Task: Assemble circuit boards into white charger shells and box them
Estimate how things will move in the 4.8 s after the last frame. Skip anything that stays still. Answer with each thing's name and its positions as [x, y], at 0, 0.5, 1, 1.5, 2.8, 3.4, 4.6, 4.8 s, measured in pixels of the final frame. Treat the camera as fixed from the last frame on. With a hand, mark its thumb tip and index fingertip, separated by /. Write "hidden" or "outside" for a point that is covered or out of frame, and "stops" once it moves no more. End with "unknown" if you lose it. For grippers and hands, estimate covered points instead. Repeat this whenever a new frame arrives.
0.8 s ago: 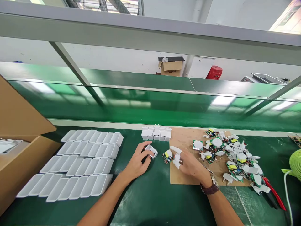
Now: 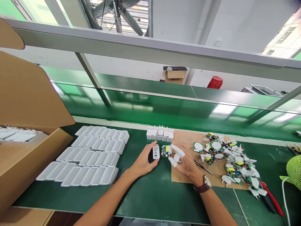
white charger shell: [156, 152] [156, 153] [158, 154] [158, 154] [162, 156] [160, 156] [162, 154] [162, 153]
circuit board with white plug cap: [166, 151] [164, 153] [164, 154] [164, 154] [160, 157] [161, 151] [157, 153] [157, 152]
left hand: [156, 159]/[156, 142] [156, 159]/[158, 142] [156, 159]/[160, 143] [157, 160]/[161, 143] [159, 160]/[163, 149] [159, 158]/[154, 140] [158, 155]/[155, 142] [158, 155]/[156, 142]
right hand: [172, 157]/[171, 146] [171, 160]/[167, 147] [172, 161]/[166, 146] [172, 162]/[166, 147] [166, 161]/[164, 151] [167, 159]/[161, 153] [166, 158]/[163, 149] [165, 159]/[161, 151]

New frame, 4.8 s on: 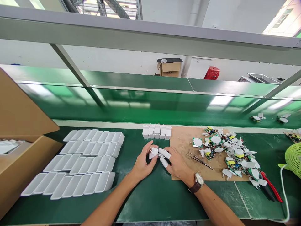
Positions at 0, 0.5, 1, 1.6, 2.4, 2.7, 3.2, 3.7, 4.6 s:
circuit board with white plug cap: [154, 152] [160, 145] [160, 147] [161, 147] [161, 146] [160, 146] hidden hidden [159, 155]
left hand: [155, 155]/[153, 142] [161, 163]/[152, 145] [160, 164]/[152, 146] [160, 163]/[154, 146] [160, 166]/[148, 140] [164, 167]/[149, 139] [160, 163]/[150, 144] [161, 163]/[151, 145] [161, 160]/[160, 152]
right hand: [163, 158]/[158, 151] [165, 152]/[159, 151] [164, 154]/[157, 156] [163, 155]/[156, 158] [166, 157]/[161, 151] [165, 156]/[160, 151] [163, 154]/[157, 155] [161, 155]/[157, 155] [159, 167]/[162, 143]

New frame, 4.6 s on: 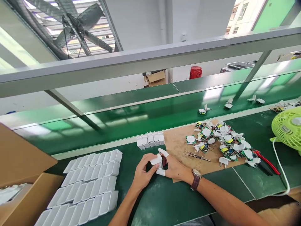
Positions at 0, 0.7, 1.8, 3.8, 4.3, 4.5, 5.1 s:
white charger shell: [157, 161] [158, 162] [133, 146] [136, 145] stops
circuit board with white plug cap: [156, 160] [158, 159] [133, 143] hidden hidden hidden hidden
circuit board with white plug cap: [204, 110] [204, 110] [204, 110] [177, 123] [198, 137] stops
circuit board with white plug cap: [229, 104] [229, 104] [229, 104] [229, 104] [229, 104] [229, 104] [180, 114]
left hand: [157, 164]/[155, 158] [164, 167]/[161, 164] [137, 149]/[131, 146] unknown
right hand: [158, 172]/[157, 149] [159, 173]/[156, 150] [160, 173]/[158, 154] [181, 130]/[180, 126] [202, 142]/[203, 137] [203, 127]/[202, 123] [180, 121]/[179, 117]

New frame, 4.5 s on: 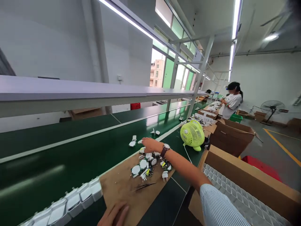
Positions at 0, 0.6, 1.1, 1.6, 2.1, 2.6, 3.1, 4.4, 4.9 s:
circuit board with white plug cap: [133, 142] [120, 146] [123, 169] [123, 169] [123, 169] [123, 172] hidden outside outside
circuit board with white plug cap: [156, 132] [156, 132] [156, 132] [145, 137] [150, 148] hidden hidden hidden hidden
right hand: [143, 151]/[142, 147] [122, 153]/[120, 150] [136, 153]/[133, 150] [143, 139]/[144, 137] [155, 152]/[150, 153] [127, 175]/[119, 178] unknown

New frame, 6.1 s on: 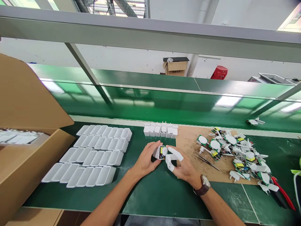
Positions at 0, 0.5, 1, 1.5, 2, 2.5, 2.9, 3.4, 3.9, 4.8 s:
white charger shell: [158, 153] [159, 154] [161, 153] [163, 152] stops
circuit board with white plug cap: [163, 152] [163, 153] [160, 148] [163, 147] [160, 151] [160, 150] [170, 142] [165, 147] [166, 145] [169, 142]
left hand: [159, 157]/[160, 142] [160, 158]/[162, 143] [158, 154]/[156, 137] [161, 157]/[154, 137] [160, 155]/[153, 138] [157, 153]/[154, 139] [165, 162]/[157, 141] [165, 161]/[157, 144] [168, 170]/[155, 139] [167, 163]/[155, 141]
right hand: [169, 160]/[169, 148] [168, 161]/[167, 148] [166, 159]/[161, 151] [167, 157]/[163, 153] [167, 157]/[162, 152] [167, 158]/[163, 150] [168, 152]/[165, 147] [167, 152]/[161, 152] [168, 155]/[164, 149] [168, 153]/[164, 147]

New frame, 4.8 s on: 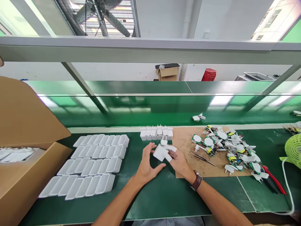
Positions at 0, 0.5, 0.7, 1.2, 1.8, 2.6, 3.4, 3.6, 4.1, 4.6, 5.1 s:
circuit board with white plug cap: [164, 143] [160, 150] [160, 149] [160, 148] [160, 147] [162, 147] [159, 148] stops
circuit board with white plug cap: [198, 117] [198, 117] [198, 117] [198, 117] [198, 117] [198, 117] [198, 117] [198, 117] [187, 116] [187, 145] [187, 145]
left hand: [164, 164]/[151, 143] [161, 164]/[150, 146] [162, 165]/[151, 146] [164, 167]/[153, 147] [162, 162]/[153, 145] [160, 163]/[151, 146] [164, 129]/[164, 123] [167, 119]/[164, 113] [177, 120]/[175, 112] [198, 142]/[196, 133] [156, 153]/[156, 141]
right hand: [164, 153]/[161, 149] [161, 156]/[156, 155] [161, 156]/[155, 157] [161, 158]/[156, 160] [164, 153]/[160, 149] [164, 158]/[159, 152] [162, 162]/[161, 155] [161, 163]/[161, 157] [161, 163]/[163, 160] [160, 164]/[161, 157] [161, 161]/[159, 155]

